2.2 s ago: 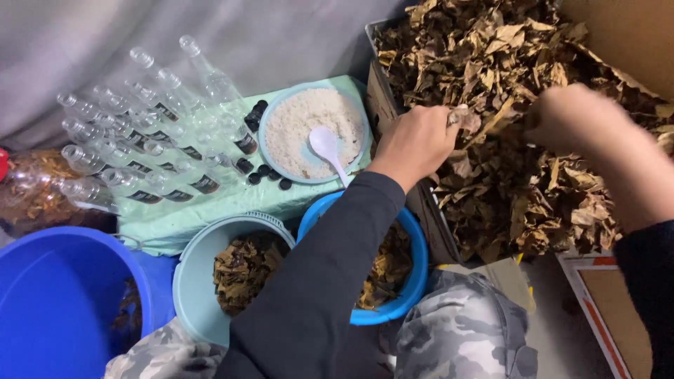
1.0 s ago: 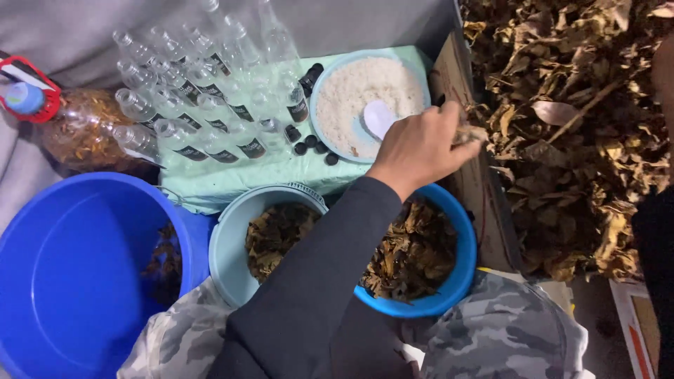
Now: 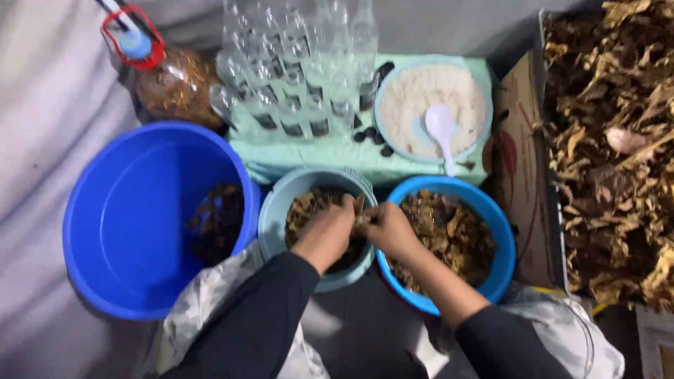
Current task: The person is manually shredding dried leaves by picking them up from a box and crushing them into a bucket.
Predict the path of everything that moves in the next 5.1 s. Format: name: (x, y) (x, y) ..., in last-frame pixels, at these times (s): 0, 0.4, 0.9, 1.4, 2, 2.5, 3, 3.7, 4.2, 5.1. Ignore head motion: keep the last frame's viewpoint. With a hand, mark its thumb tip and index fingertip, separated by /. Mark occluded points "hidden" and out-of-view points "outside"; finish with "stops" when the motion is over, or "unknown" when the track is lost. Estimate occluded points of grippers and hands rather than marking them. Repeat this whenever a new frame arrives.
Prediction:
handful of dried brown leaves: (361, 216) (353, 221) (352, 222) (358, 218) (357, 221) (353, 236) (345, 228) (356, 224) stops
left hand: (340, 225)/(346, 200) (340, 222)/(338, 214) (345, 216)/(337, 225) (368, 222)/(347, 215) (341, 225)/(345, 211) (337, 233)/(349, 187) (334, 220)/(332, 228) (338, 220)/(338, 224) (340, 221)/(338, 231) (340, 219)/(337, 224)
right hand: (360, 230)/(360, 237) (349, 229)/(348, 233) (352, 219)/(352, 210) (365, 215)/(354, 217) (351, 232)/(345, 214) (357, 245)/(342, 227) (353, 221)/(351, 219) (355, 219)/(357, 219) (358, 223)/(362, 231) (359, 220)/(362, 220)

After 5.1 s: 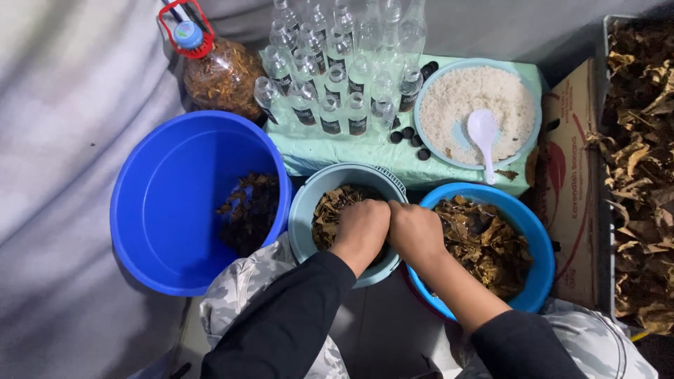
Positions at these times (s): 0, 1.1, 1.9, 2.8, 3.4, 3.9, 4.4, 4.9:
left hand: (375, 213)/(372, 219) (375, 211)/(373, 216) (374, 208)/(374, 203) (376, 213)/(375, 217) (378, 211)/(377, 216) (368, 211)/(366, 209) (375, 212)/(375, 218) (370, 211)/(370, 212)
right hand: (393, 217)/(396, 217) (394, 213)/(398, 221) (390, 209)/(395, 205) (394, 204)/(392, 202) (394, 211)/(402, 222) (387, 208)/(390, 207) (389, 209)/(399, 224) (389, 210)/(391, 204)

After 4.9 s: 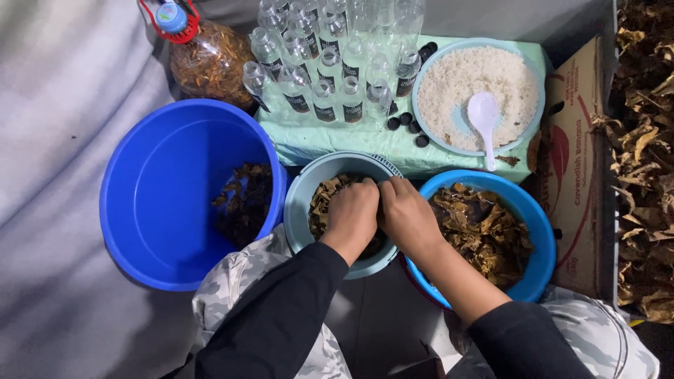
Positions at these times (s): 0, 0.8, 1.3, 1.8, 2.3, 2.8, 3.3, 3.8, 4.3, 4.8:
right hand: (383, 199)/(385, 192) (386, 199)/(392, 206) (380, 193)/(395, 211) (390, 195)/(397, 199) (390, 200)/(399, 208) (392, 193)/(394, 194) (382, 195)/(394, 210) (384, 194)/(391, 197) (384, 196)/(394, 207) (388, 199)/(393, 196)

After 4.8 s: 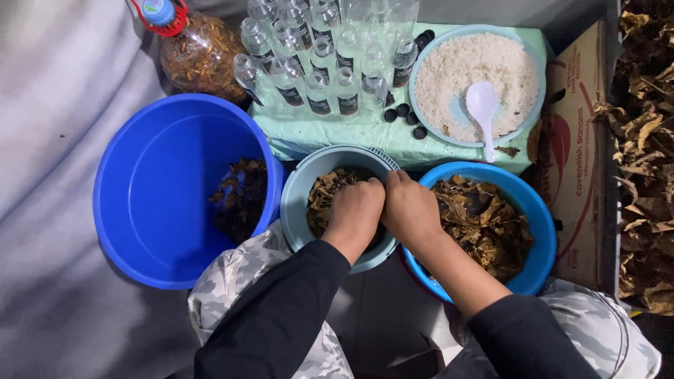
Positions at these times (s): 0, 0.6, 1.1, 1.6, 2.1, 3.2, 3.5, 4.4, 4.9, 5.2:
left hand: (367, 196)/(366, 196) (367, 195)/(365, 202) (362, 191)/(361, 195) (365, 194)/(364, 201) (355, 190)/(355, 193) (357, 187)/(359, 186) (366, 192)/(365, 197) (366, 198)/(364, 200) (362, 197)/(362, 192) (362, 190)/(364, 181)
right hand: (386, 194)/(391, 191) (376, 190)/(392, 206) (382, 192)/(385, 180) (379, 192)/(388, 203) (374, 190)/(382, 189) (377, 195)/(383, 192) (373, 188)/(391, 208) (385, 191)/(390, 203) (387, 190)/(388, 185) (383, 185)/(384, 183)

